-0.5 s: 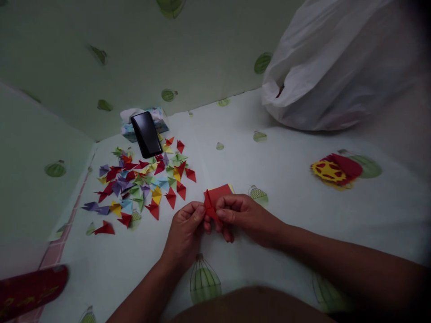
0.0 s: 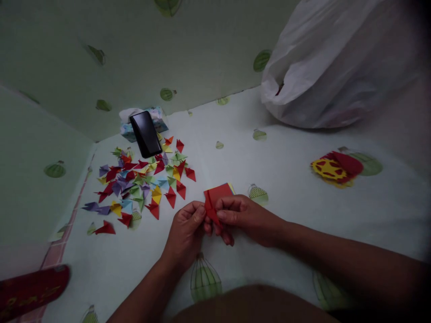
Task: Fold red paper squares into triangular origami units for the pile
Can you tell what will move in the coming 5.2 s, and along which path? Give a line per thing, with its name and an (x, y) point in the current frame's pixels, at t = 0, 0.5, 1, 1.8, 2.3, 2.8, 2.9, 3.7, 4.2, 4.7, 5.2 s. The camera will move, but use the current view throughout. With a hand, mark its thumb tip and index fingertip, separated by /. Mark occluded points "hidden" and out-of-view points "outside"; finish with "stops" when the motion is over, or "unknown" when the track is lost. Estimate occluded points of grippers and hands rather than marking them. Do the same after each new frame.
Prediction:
red origami paper piece: (211, 212) (212, 213) (216, 215) (217, 220) (216, 221) (214, 217) (214, 217) (216, 210) (215, 205) stops
left hand: (207, 205)/(208, 218) (208, 205)/(208, 219) (210, 207)/(209, 219) (210, 208)/(208, 221) (210, 210)/(208, 223) (208, 209)/(209, 216) (208, 208)/(209, 215) (212, 210)/(209, 208) (219, 216)/(212, 209) (215, 216)/(212, 212) (214, 215)/(211, 215)

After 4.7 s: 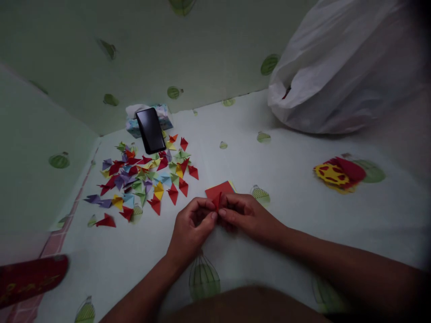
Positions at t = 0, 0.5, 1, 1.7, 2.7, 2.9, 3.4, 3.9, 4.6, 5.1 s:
red origami paper piece: (216, 204) (216, 204) (217, 205) (217, 212) (223, 227) (224, 228) (223, 229) (224, 224) stops
left hand: (218, 214)/(214, 210) (216, 213)/(214, 212) (219, 213)/(213, 211) (213, 214)/(212, 209) (215, 229)/(216, 241) (215, 230)/(218, 240) (216, 223)/(217, 221) (215, 216)/(213, 225) (214, 211)/(215, 222) (216, 212)/(213, 222)
right hand: (215, 215)/(226, 219) (215, 214)/(226, 220) (221, 217)/(229, 225) (221, 218)/(226, 228) (230, 225)/(220, 220) (234, 225)/(222, 225) (225, 222)/(217, 225) (223, 217)/(217, 221) (219, 217)/(219, 223) (217, 218)/(219, 227)

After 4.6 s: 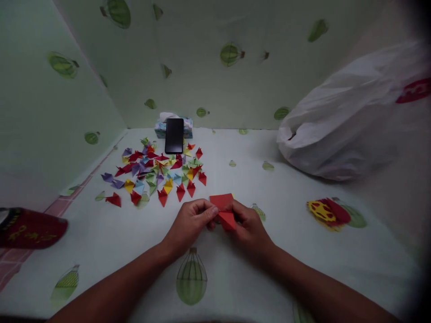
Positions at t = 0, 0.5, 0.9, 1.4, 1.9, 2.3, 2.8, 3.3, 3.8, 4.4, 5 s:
red origami paper piece: (227, 220) (226, 221) (228, 216) (228, 218) (228, 218) (225, 218) (226, 220) (224, 217) (224, 212) stops
left hand: (220, 208)/(218, 218) (222, 209)/(216, 218) (220, 208)/(220, 212) (220, 211)/(219, 217) (220, 213)/(219, 217) (220, 215)/(216, 219) (222, 211)/(216, 219) (220, 207)/(217, 215) (219, 206)/(217, 207) (218, 205)/(215, 205) (215, 206)/(214, 209)
right hand: (222, 216)/(220, 222) (221, 215)/(221, 223) (224, 214)/(225, 219) (222, 215)/(225, 223) (219, 216)/(225, 217) (222, 215)/(222, 217) (224, 216)/(223, 220) (221, 213)/(225, 217) (228, 209)/(226, 210) stops

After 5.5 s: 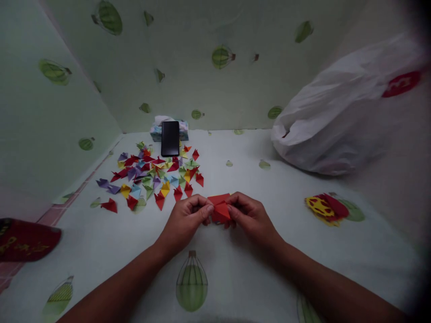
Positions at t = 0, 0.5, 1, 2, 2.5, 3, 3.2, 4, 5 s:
red origami paper piece: (221, 213) (219, 205) (222, 202) (221, 203) (220, 203) (220, 207) (220, 207) (220, 208) (217, 214)
left hand: (215, 205)/(213, 212) (212, 202)/(209, 207) (217, 209)/(218, 213) (222, 211)/(222, 218) (219, 209)/(217, 215) (218, 208)/(215, 213) (218, 208)/(215, 213) (219, 210)/(213, 206) (217, 209)/(213, 206)
right hand: (224, 206)/(225, 211) (227, 203)/(228, 200) (222, 210)/(218, 207) (222, 210)/(220, 212) (224, 209)/(222, 212) (229, 204)/(229, 211) (229, 203)/(228, 210) (227, 207)/(226, 211) (224, 211)/(225, 219)

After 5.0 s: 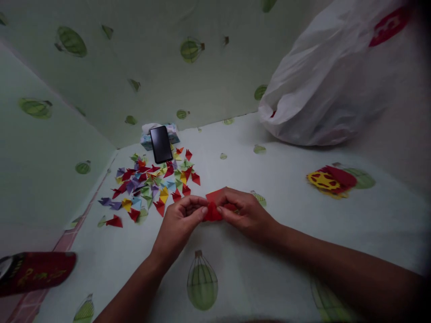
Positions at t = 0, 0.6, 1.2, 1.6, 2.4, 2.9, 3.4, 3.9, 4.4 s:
red origami paper piece: (212, 212) (212, 217) (212, 220) (212, 222) (212, 215) (214, 218) (214, 221) stops
left hand: (211, 207)/(208, 204) (213, 211)/(208, 216) (213, 213)/(212, 217) (212, 212)/(211, 217) (211, 209)/(210, 213) (213, 211)/(213, 216) (216, 213)/(213, 217) (217, 214)/(212, 219) (216, 214)/(211, 221)
right hand: (219, 208)/(221, 215) (216, 213)/(223, 220) (213, 216)/(221, 221) (211, 213)/(217, 215) (216, 213)/(223, 219) (215, 214)/(221, 220) (214, 217)/(222, 218) stops

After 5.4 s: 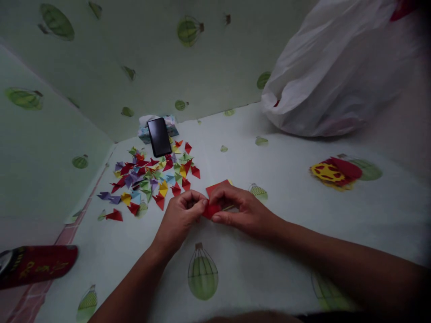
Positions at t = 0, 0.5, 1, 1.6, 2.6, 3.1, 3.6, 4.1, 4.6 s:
red origami paper piece: (211, 210) (212, 210) (215, 209) (213, 212) (213, 205) (215, 208) (209, 200) (217, 199) (213, 198)
left hand: (210, 200)/(207, 205) (212, 202)/(212, 206) (214, 201)/(213, 204) (213, 203)/(210, 207) (210, 197)/(207, 202) (213, 201)/(212, 205) (202, 194)/(200, 200) (222, 204)/(216, 204) (212, 200)/(211, 205)
right hand: (211, 215)/(214, 210) (217, 204)/(222, 209) (219, 203)/(225, 210) (213, 207)/(216, 209) (216, 204)/(223, 208) (213, 206)/(221, 213) (218, 190)/(220, 203) (215, 198)/(223, 210) (213, 204)/(218, 210)

